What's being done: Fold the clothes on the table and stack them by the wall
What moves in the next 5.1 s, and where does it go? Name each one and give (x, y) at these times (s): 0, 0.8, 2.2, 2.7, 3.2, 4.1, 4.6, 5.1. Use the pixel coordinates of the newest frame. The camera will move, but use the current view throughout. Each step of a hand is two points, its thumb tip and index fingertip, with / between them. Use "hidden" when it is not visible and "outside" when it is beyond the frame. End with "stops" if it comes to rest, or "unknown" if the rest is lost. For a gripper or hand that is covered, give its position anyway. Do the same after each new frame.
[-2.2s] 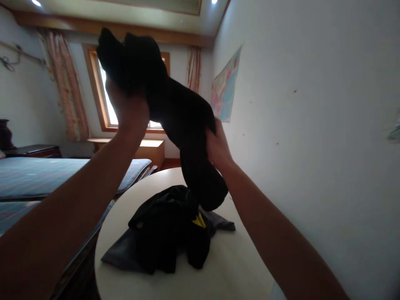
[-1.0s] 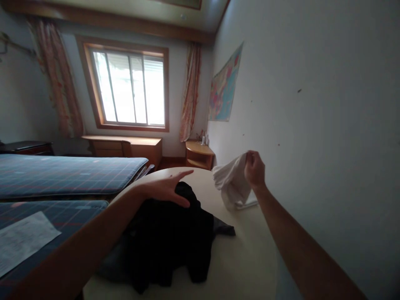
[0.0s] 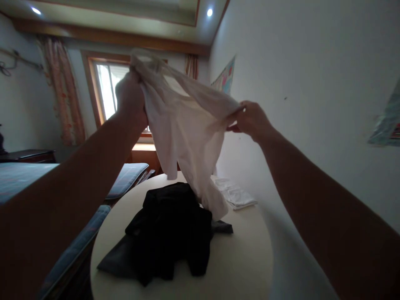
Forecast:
off-white shirt: (190, 193) (167, 207) stops
white long-sleeved shirt: (235, 194) (235, 194) (260, 205) (254, 199) (226, 181) (207, 186) (214, 168) (218, 171)

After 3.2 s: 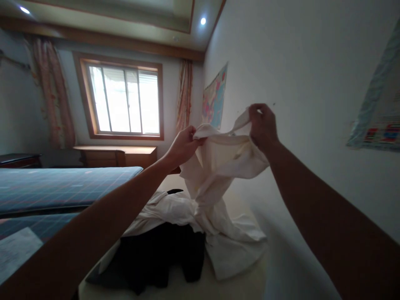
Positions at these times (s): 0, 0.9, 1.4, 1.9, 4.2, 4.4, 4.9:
black garment: (162, 248) (162, 248) (162, 248) (162, 248) (154, 230) (150, 210) (153, 196)
gray garment: (107, 273) (107, 273) (107, 273) (107, 273) (134, 253) (137, 228) (141, 211)
off-white shirt: (159, 212) (159, 212) (159, 212) (159, 212) (121, 214) (117, 205) (122, 190)
white long-sleeved shirt: (219, 183) (201, 188) (207, 171) (211, 174) (168, 197) (160, 185) (157, 175)
left hand: (206, 138)/(198, 140) (190, 143)/(188, 143) (174, 151)/(171, 146) (210, 156)/(204, 145) (151, 216)/(163, 191) (148, 199)/(156, 180) (148, 188)/(153, 172)
right hand: (251, 104)/(249, 110) (209, 191)/(212, 188) (240, 141)/(237, 145) (203, 111)/(198, 112) (168, 226)/(166, 210) (164, 209)/(164, 195) (162, 194)/(164, 186)

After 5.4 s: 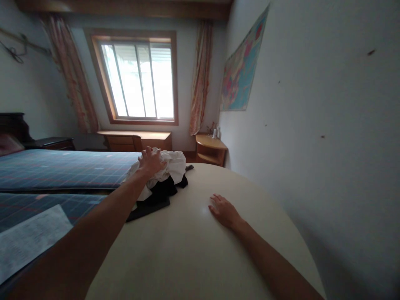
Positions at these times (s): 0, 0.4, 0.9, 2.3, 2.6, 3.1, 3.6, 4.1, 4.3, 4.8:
off-white shirt: (136, 175) (134, 178) (146, 181) (136, 188) stops
white long-sleeved shirt: (169, 165) (169, 166) (167, 167) (164, 165) (164, 165) (164, 165) (164, 165) (163, 163) (162, 163) (158, 168)
left hand: (167, 162)/(160, 150) (158, 163)/(156, 157) (157, 158)/(152, 154) (204, 216)/(204, 205) (204, 216)/(204, 205) unknown
right hand: (211, 207)/(211, 199) (217, 212)/(216, 206) (217, 211)/(216, 206) (211, 215)/(215, 201) stops

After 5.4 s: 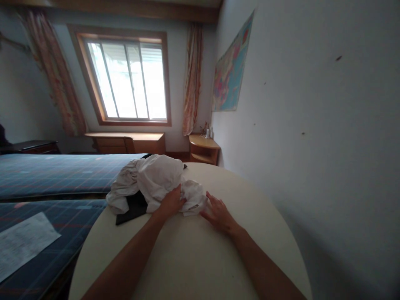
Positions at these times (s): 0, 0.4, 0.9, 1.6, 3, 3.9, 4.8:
white long-sleeved shirt: (170, 183) (185, 207) (193, 227) (198, 217) (196, 214) (197, 211) (192, 232)
left hand: (184, 200)/(184, 189) (199, 222)/(201, 209) (193, 230)/(204, 214) (179, 206)/(181, 203) (184, 187)/(188, 184) (178, 174)/(177, 177) (185, 219)/(183, 214)
right hand: (201, 212)/(205, 193) (205, 210)/(207, 199) (212, 210)/(212, 202) (219, 211)/(218, 203) (222, 198)/(220, 192) (231, 191)/(227, 184) (217, 208)/(216, 211)

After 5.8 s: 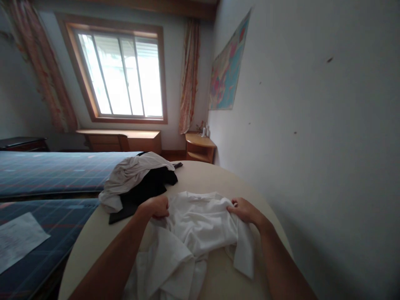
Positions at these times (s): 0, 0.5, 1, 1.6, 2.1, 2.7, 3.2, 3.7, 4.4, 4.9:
white long-sleeved shirt: (194, 229) (187, 213) (187, 214) (186, 212) (184, 207) (185, 206) (188, 205) (190, 208) (192, 207) (191, 210)
left hand: (166, 215)/(165, 214) (177, 200)/(174, 187) (173, 216)/(178, 208) (174, 212)/(175, 205) (165, 199)/(165, 198) (162, 197)/(162, 192) (162, 208)/(170, 208) (150, 194)/(152, 192) (171, 203)/(166, 188) (147, 189)/(144, 186)
right hand: (228, 207)/(230, 208) (222, 200)/(227, 188) unknown

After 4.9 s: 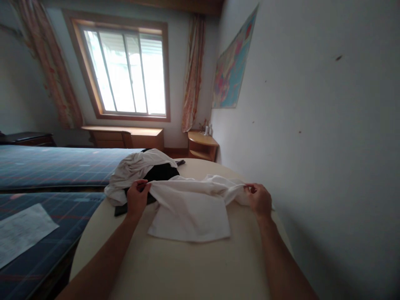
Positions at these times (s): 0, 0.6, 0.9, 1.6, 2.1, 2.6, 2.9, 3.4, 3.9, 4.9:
white long-sleeved shirt: (194, 206) (195, 208) (191, 205) (194, 205) (197, 199) (201, 201) (201, 201) (201, 200) (201, 214) (203, 236)
left hand: (151, 184)/(148, 181) (156, 191)/(151, 185) (147, 181)/(145, 177) (153, 193)/(145, 184) (150, 190)/(152, 181) (145, 187)/(145, 175) (160, 192)/(162, 186) (186, 222)/(190, 224) (188, 249)/(191, 250) (187, 241)/(197, 226)
right hand: (245, 187)/(245, 186) (231, 198)/(229, 196) (236, 188)/(235, 189) (235, 192)/(241, 198) (253, 186)/(253, 184) (263, 190)/(263, 185) (247, 188)/(247, 184) (206, 226)/(204, 222) (199, 245)/(197, 243) (216, 244)/(210, 221)

